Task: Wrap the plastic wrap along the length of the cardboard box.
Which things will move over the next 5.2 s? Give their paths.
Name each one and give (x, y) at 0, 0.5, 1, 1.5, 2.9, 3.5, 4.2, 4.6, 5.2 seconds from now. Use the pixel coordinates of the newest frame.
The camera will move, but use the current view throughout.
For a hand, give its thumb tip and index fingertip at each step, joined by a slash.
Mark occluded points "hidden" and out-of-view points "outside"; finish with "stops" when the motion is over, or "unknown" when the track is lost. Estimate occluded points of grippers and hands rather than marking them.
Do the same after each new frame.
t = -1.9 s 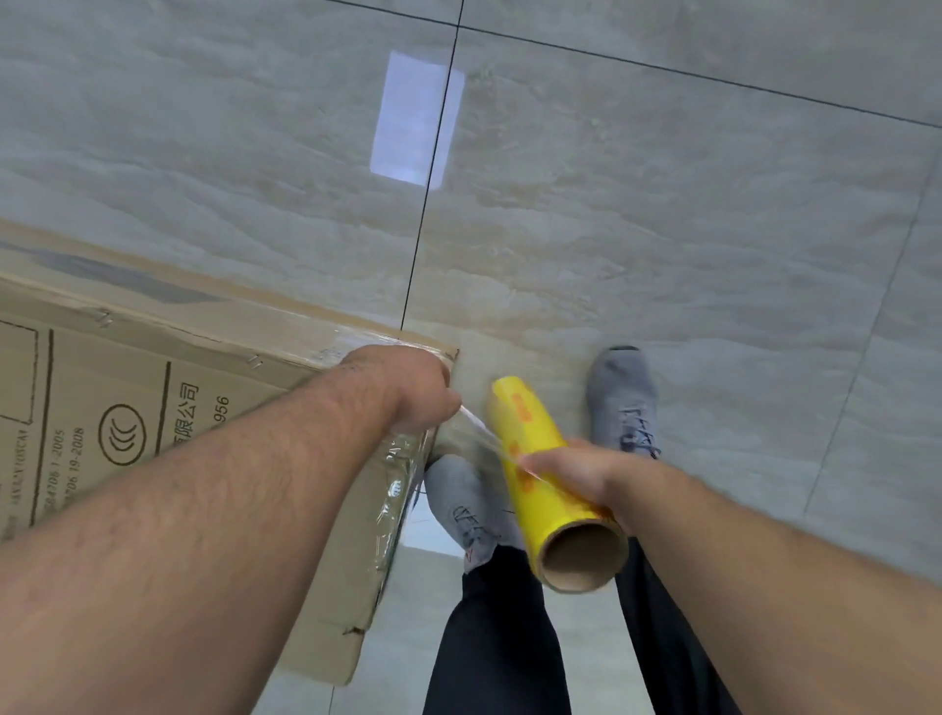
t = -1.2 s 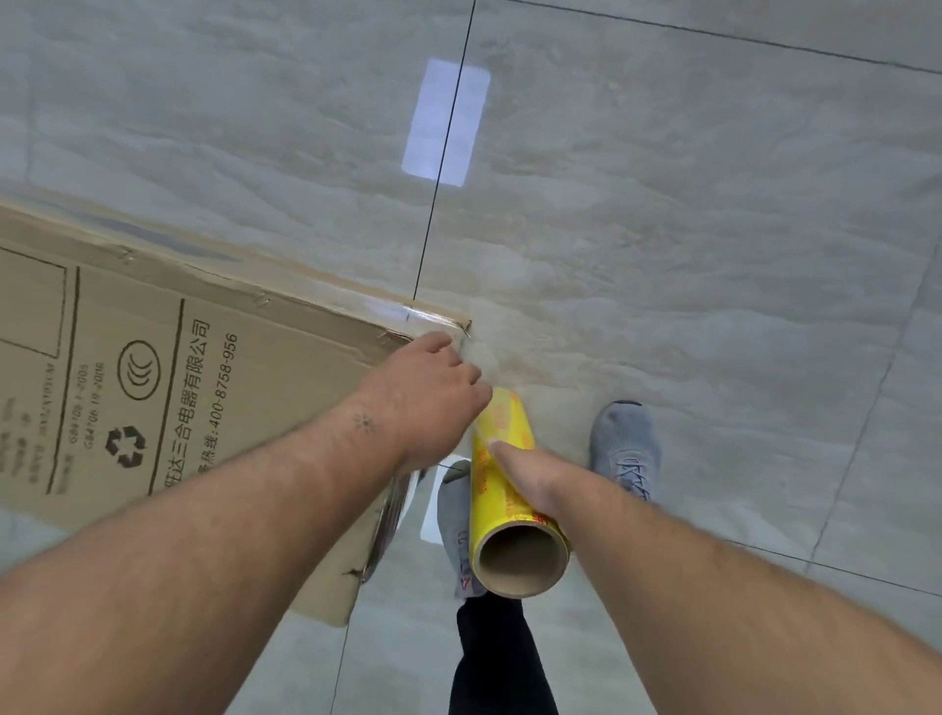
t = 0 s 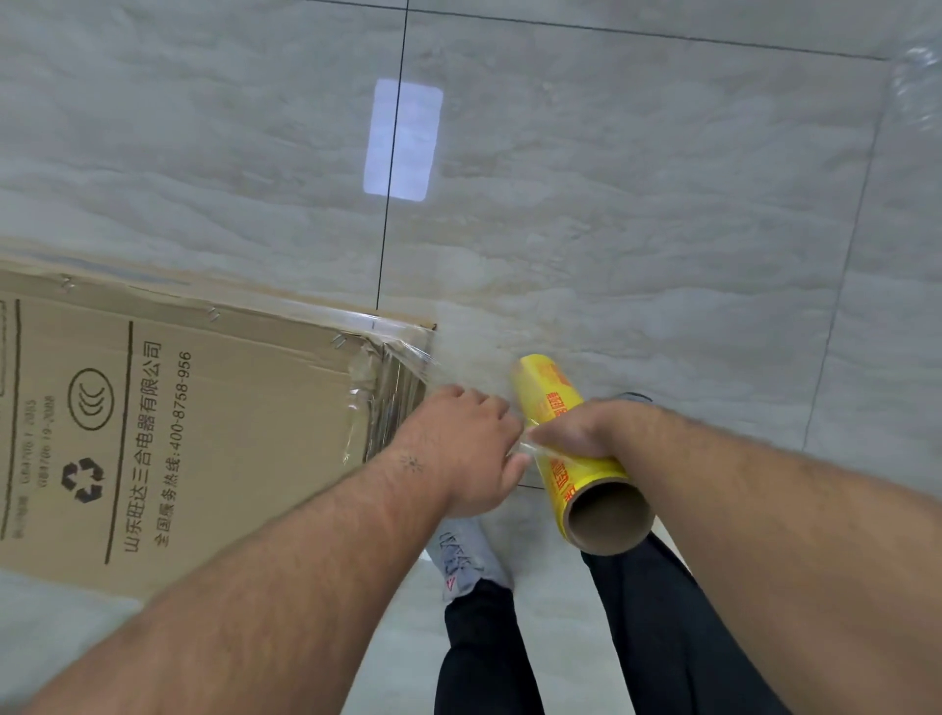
yellow roll of plastic wrap: (574, 447) (571, 429) (583, 489) (580, 483) (512, 587) (480, 609) (440, 613) (428, 639) (376, 622)
left hand: (531, 457)/(510, 420) (556, 481)/(533, 422) (459, 413)/(429, 377) (454, 407)/(427, 371) (409, 458)/(417, 428) (399, 461)/(415, 435) (399, 484)/(397, 469) (371, 522)/(385, 476) (355, 546)/(359, 510)
right hand: (528, 427)/(569, 430) (562, 401)/(563, 448) (545, 466)/(589, 469) (565, 456)/(588, 496) (503, 532)/(533, 552) (478, 577)/(482, 599) (432, 591)/(428, 620) (408, 608)/(454, 610) (394, 580)/(393, 601)

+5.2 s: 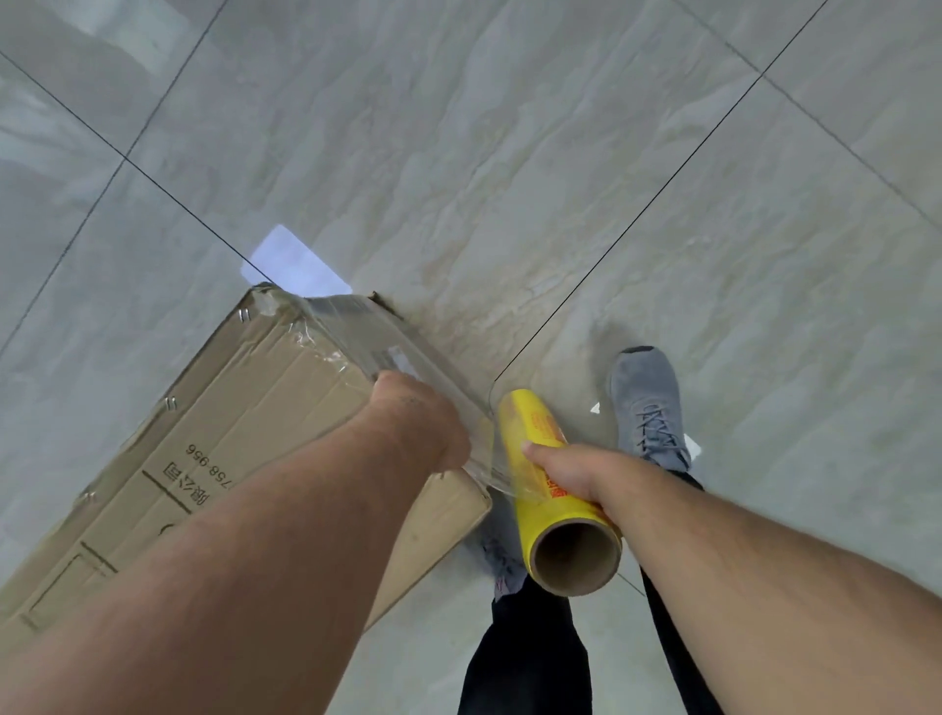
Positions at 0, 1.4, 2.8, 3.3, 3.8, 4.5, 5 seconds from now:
yellow roll of plastic wrap: (549, 484) (532, 530) (507, 591) (467, 584) (479, 591) (459, 604) (455, 628)
left hand: (443, 436)/(432, 424) (506, 497)/(499, 478) (493, 501)/(479, 501) (481, 512)/(472, 505) (462, 548)/(459, 546) (441, 576)/(426, 558) (434, 584)/(455, 554)
right hand: (516, 438)/(552, 465) (530, 512)/(512, 541) (496, 572)/(497, 574) (454, 550)/(497, 555) (478, 581)/(459, 588) (478, 584)/(453, 603) (453, 616)/(448, 612)

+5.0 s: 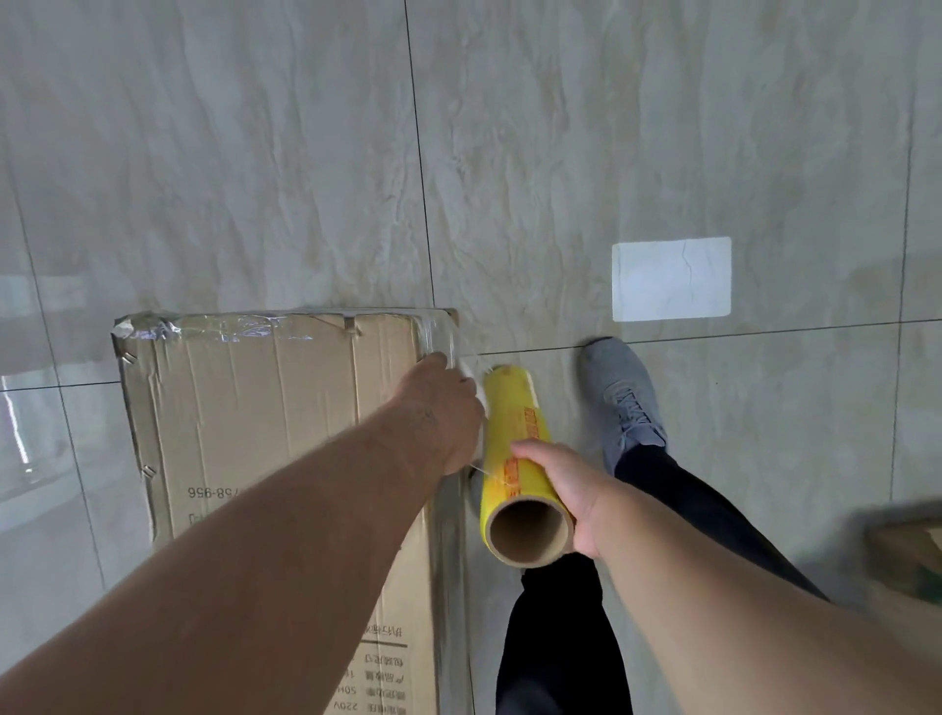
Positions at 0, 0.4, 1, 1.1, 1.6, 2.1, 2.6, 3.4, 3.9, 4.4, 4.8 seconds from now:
yellow roll of plastic wrap: (518, 460) (528, 475) (496, 470) (492, 473) (532, 509) (507, 515) (501, 515) (516, 545) (522, 545) (534, 584) (525, 585)
left hand: (458, 435)/(468, 407) (451, 440)/(439, 443) (475, 441)/(451, 431) (468, 447)/(452, 427) (455, 465)/(458, 445) (443, 468)/(441, 448) (474, 472)/(456, 435) (445, 500)/(448, 477) (459, 498)/(470, 466) (453, 514)/(462, 487) (453, 536)/(462, 522)
right hand: (495, 445)/(513, 460) (485, 470)/(523, 467) (498, 443)/(490, 479) (497, 449)/(486, 480) (495, 498)/(529, 485) (504, 466)/(503, 506) (505, 493)/(493, 519) (512, 508)/(516, 539) (533, 528)/(514, 540) (484, 569)/(522, 556) (519, 558)/(524, 588)

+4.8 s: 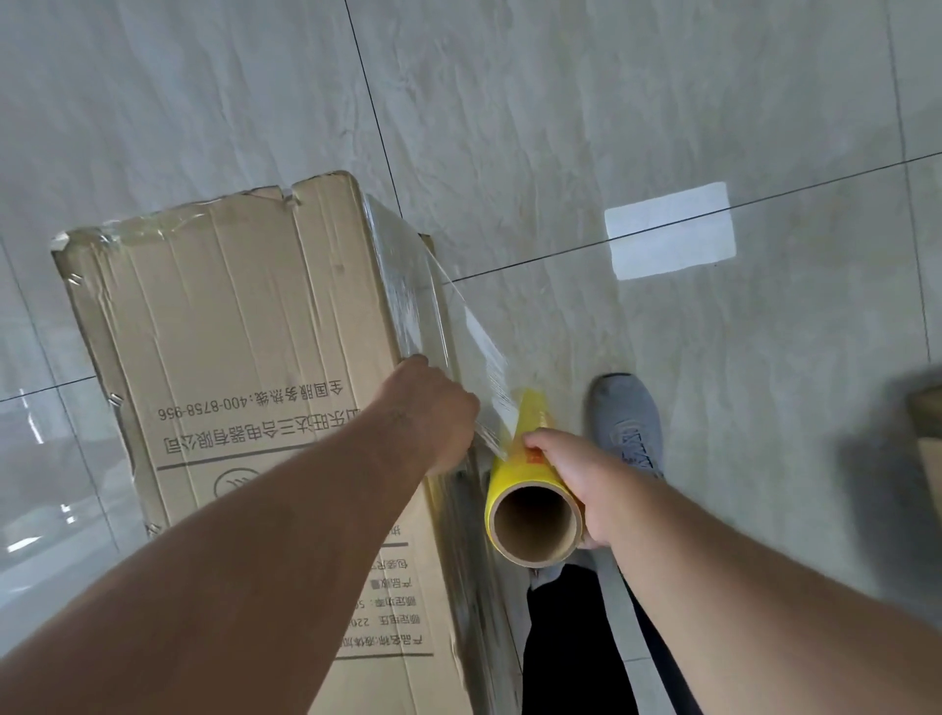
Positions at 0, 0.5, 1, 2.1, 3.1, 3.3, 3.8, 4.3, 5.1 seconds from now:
yellow roll of plastic wrap: (530, 472) (546, 504) (514, 511) (537, 544) (537, 587) (533, 595) (549, 608) (541, 642) (560, 672)
left hand: (441, 424)/(452, 414) (482, 451)/(467, 415) (452, 478)/(451, 457) (472, 525)/(478, 494) (508, 564)/(478, 517) (516, 571)/(480, 514) (504, 573)/(486, 506) (490, 581)/(480, 531) (476, 646)/(481, 618)
right hand: (519, 443)/(530, 477) (501, 488)/(541, 479) (507, 471)/(518, 496) (530, 511)/(530, 513) (517, 546)/(543, 538) (526, 567)/(531, 586) (513, 597)/(551, 571) (526, 607)/(529, 648) (518, 680)/(554, 634)

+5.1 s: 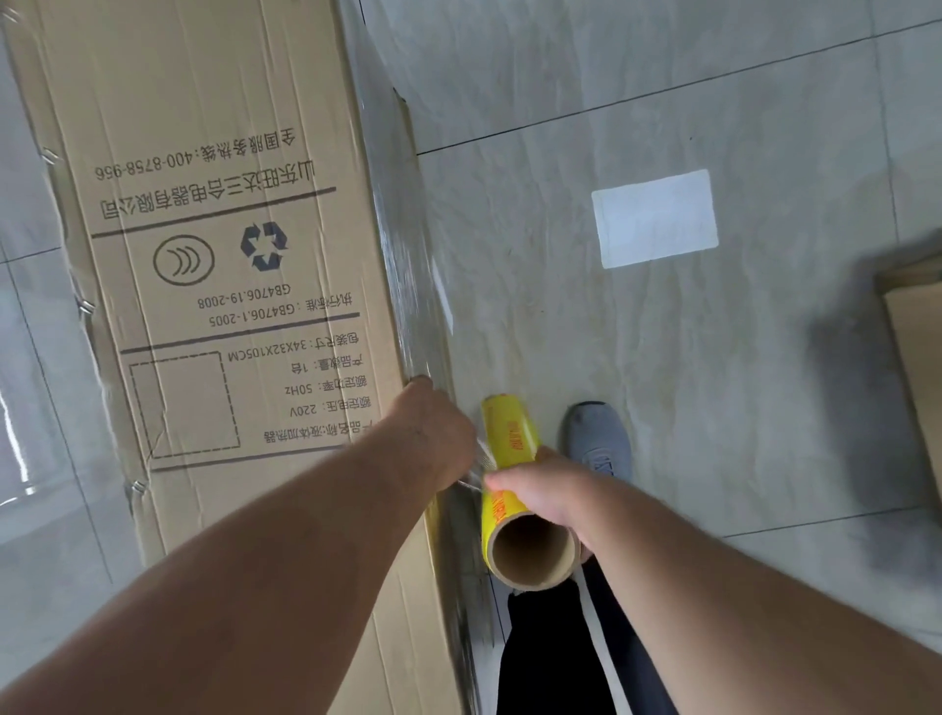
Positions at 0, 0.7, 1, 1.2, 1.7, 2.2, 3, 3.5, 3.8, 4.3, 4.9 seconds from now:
yellow roll of plastic wrap: (520, 485) (491, 495) (523, 529) (533, 552) (499, 546) (536, 598) (504, 594) (531, 630) (509, 631) (526, 654) (518, 669)
left hand: (433, 455)/(440, 438) (453, 461)/(461, 429) (455, 478)/(457, 463) (458, 487)/(460, 468) (463, 515)/(469, 492) (479, 538)/(488, 496) (474, 548)/(462, 506) (469, 564)/(463, 511) (476, 588)/(472, 544) (474, 598)/(474, 556) (479, 603)/(480, 540)
right hand: (474, 474)/(517, 466) (484, 466)/(475, 504) (484, 505)/(519, 512) (494, 518)/(524, 532) (501, 522)/(489, 552) (506, 569)/(529, 582) (495, 573)/(491, 585) (511, 585)/(531, 600) (511, 600)/(508, 630) (515, 634)/(521, 654) (522, 642)/(523, 664)

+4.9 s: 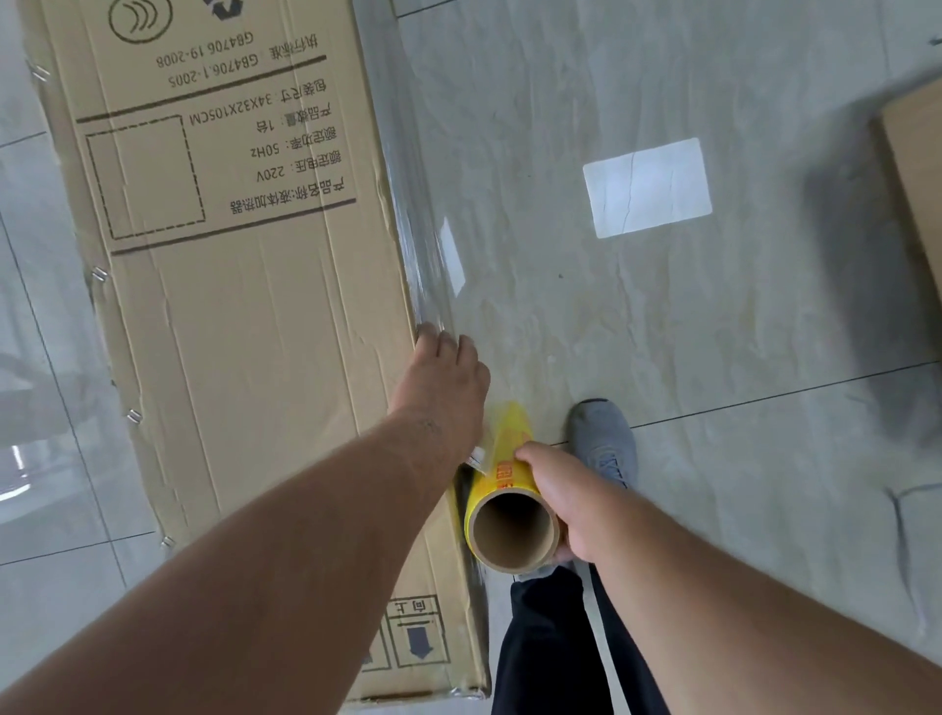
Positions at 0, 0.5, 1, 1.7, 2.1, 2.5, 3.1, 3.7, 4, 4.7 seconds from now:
yellow roll of plastic wrap: (511, 481) (519, 490) (524, 516) (547, 543) (523, 553) (529, 568) (526, 608) (566, 645) (548, 634) (542, 702)
left hand: (466, 408)/(466, 353) (466, 441)/(462, 428) (477, 460)/(453, 440) (468, 494)/(476, 482) (484, 509)/(480, 467) (467, 532)/(481, 522) (485, 556)/(464, 554) (487, 570)/(473, 533) (476, 585)/(492, 582) (486, 604)/(483, 578)
right hand: (513, 448)/(516, 482) (501, 462)/(507, 488) (510, 472)/(515, 510) (516, 521)/(531, 538) (517, 508)/(524, 549) (518, 547)/(516, 565) (527, 578)/(531, 606) (529, 630)/(546, 632) (526, 595)/(536, 633) (519, 676)/(524, 670)

